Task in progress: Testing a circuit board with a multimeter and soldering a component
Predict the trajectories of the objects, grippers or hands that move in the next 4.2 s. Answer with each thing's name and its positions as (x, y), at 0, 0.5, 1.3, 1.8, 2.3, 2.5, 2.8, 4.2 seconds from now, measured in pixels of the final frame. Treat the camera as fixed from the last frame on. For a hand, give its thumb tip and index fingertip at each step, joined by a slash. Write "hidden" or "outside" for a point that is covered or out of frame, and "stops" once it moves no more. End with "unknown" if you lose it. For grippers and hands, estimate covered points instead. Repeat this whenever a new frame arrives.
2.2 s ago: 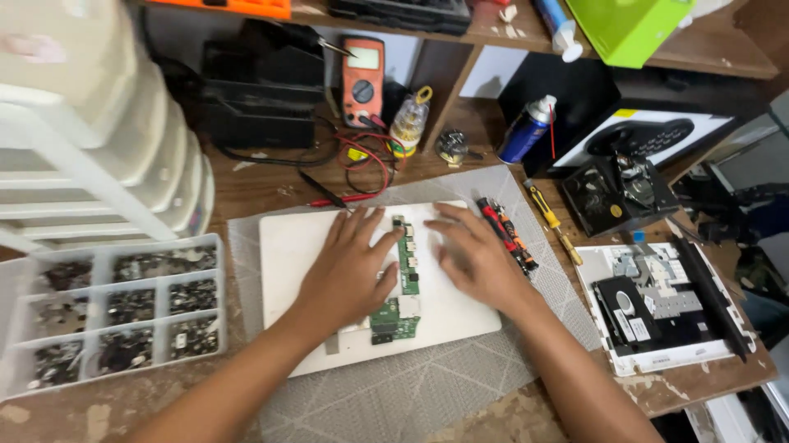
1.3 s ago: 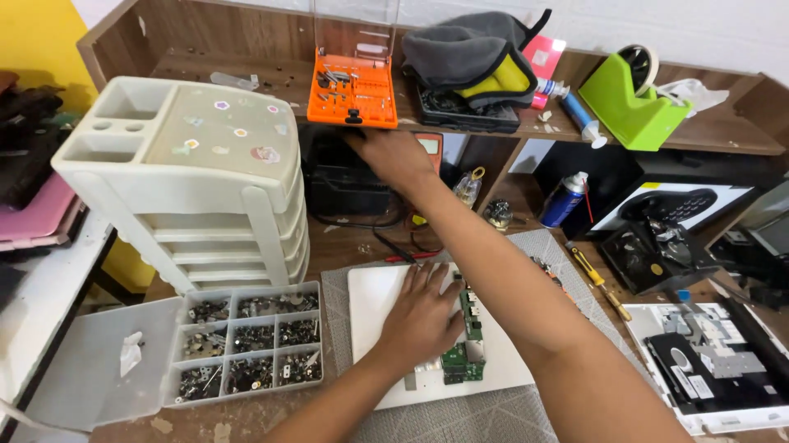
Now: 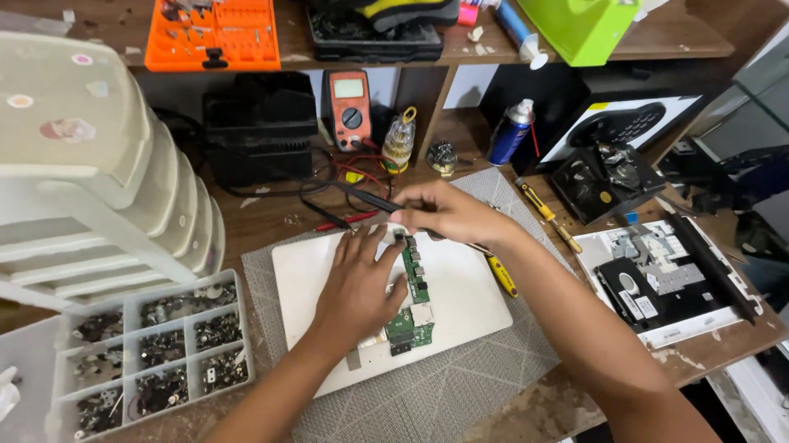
black-handled soldering iron: (417, 219) (428, 250) (463, 197) (436, 206) (431, 208) (439, 208) (445, 204) (433, 199)
green circuit board with ribbon cable: (417, 302) (417, 302) (417, 302) (417, 302) (414, 304) (414, 302) (418, 305) (429, 285)
left hand: (404, 278)/(403, 245) (400, 277)/(400, 248) (403, 275)/(401, 239) (421, 291)/(411, 238) (420, 293)/(403, 237) (419, 292)/(396, 232) (420, 295)/(391, 232) (402, 277)/(394, 260)
right hand: (391, 213)/(384, 217) (420, 256)/(401, 254) (463, 186)/(448, 182) (432, 190)/(420, 191) (429, 200)/(419, 196) (442, 196)/(431, 192) (454, 194)/(441, 188) (435, 183)/(430, 188)

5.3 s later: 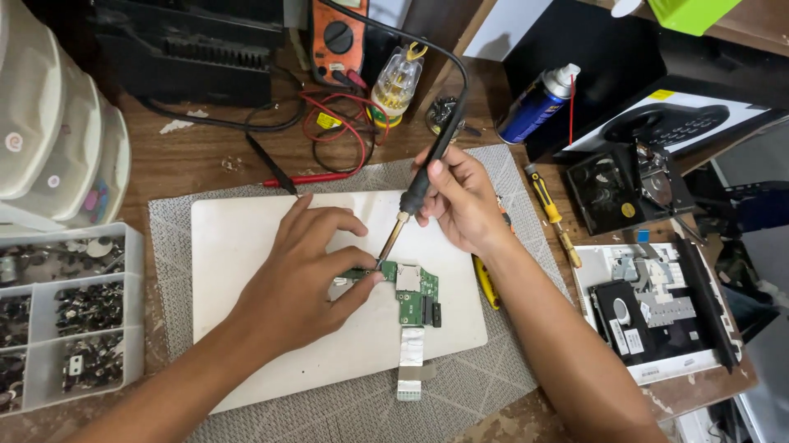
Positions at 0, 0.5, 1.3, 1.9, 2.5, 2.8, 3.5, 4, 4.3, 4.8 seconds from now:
left hand: (377, 276)/(365, 271) (365, 270)/(354, 275) (369, 271)/(359, 273) (361, 268)/(354, 271) (362, 268)/(357, 265) (363, 273)/(356, 275) (367, 269)/(356, 275) (380, 281)/(367, 264) (369, 270)/(358, 273) (366, 269)/(355, 274)
right hand: (431, 165)/(417, 166) (425, 165)/(415, 166) (430, 165)/(417, 163) (421, 193)/(419, 165) (419, 192)/(411, 175) (419, 183)/(414, 174) (422, 177)/(415, 168) (422, 177)/(413, 170) (415, 190)/(406, 175) (419, 189)/(406, 163)

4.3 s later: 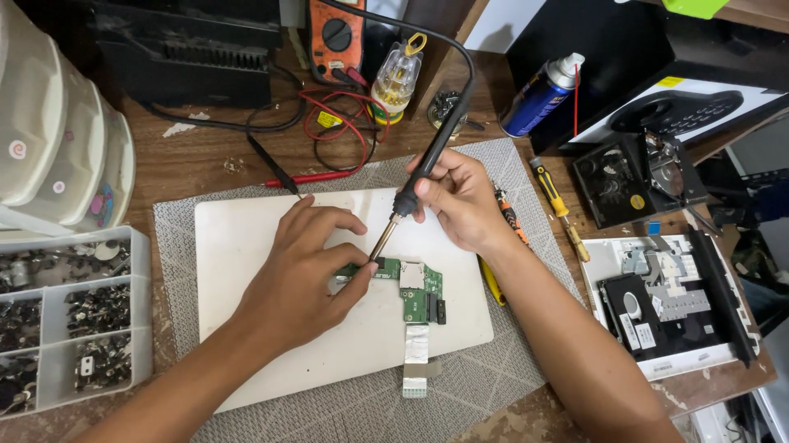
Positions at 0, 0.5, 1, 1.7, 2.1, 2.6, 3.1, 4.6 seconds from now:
black-handled soldering iron: (414, 186) (412, 184) (413, 183) (409, 186) (399, 193) (399, 192) (413, 173) (409, 176)
left hand: (371, 267)/(360, 271) (368, 266)/(358, 272) (368, 262)/(360, 267) (378, 264)/(355, 256) (359, 247)/(357, 260) (359, 248)/(360, 255) (353, 272)/(369, 235) (323, 254)/(352, 229)
right hand: (417, 186)/(408, 172) (420, 185)/(407, 159) (423, 183)/(411, 157) (409, 184)/(413, 179) (399, 189)/(403, 173) (404, 191)/(401, 166) (423, 168)/(410, 148) (416, 167)/(406, 147)

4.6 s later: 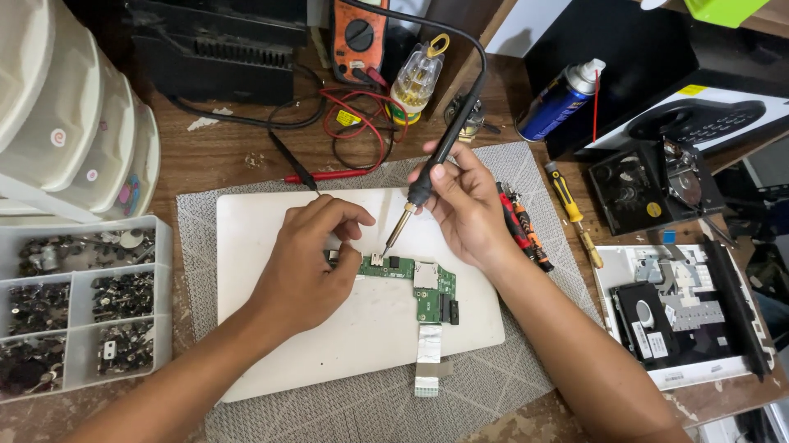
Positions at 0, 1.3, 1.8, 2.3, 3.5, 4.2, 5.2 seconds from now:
green circuit board with ribbon cable: (415, 274) (415, 274) (413, 258) stops
left hand: (342, 250)/(371, 226) (362, 269)/(386, 245) (372, 270)/(387, 248) (358, 268)/(378, 254) stops

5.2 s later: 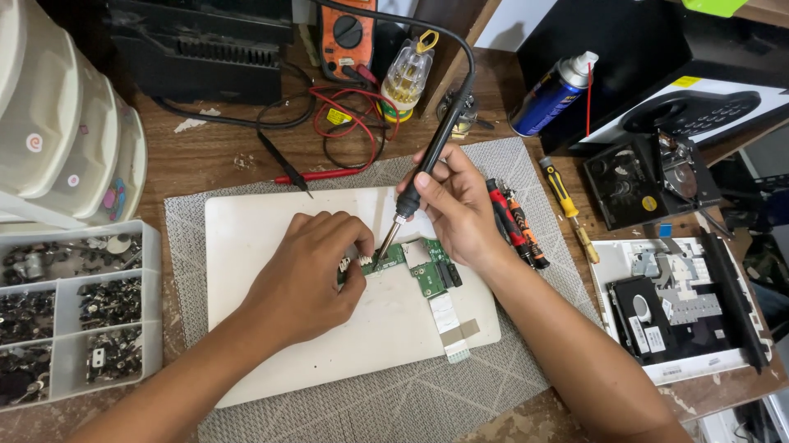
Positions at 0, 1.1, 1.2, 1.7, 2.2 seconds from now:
right hand: (420, 174)/(417, 158) (421, 188)/(418, 177) (418, 186)/(417, 178) (417, 176)/(415, 165) (419, 174)/(415, 163)

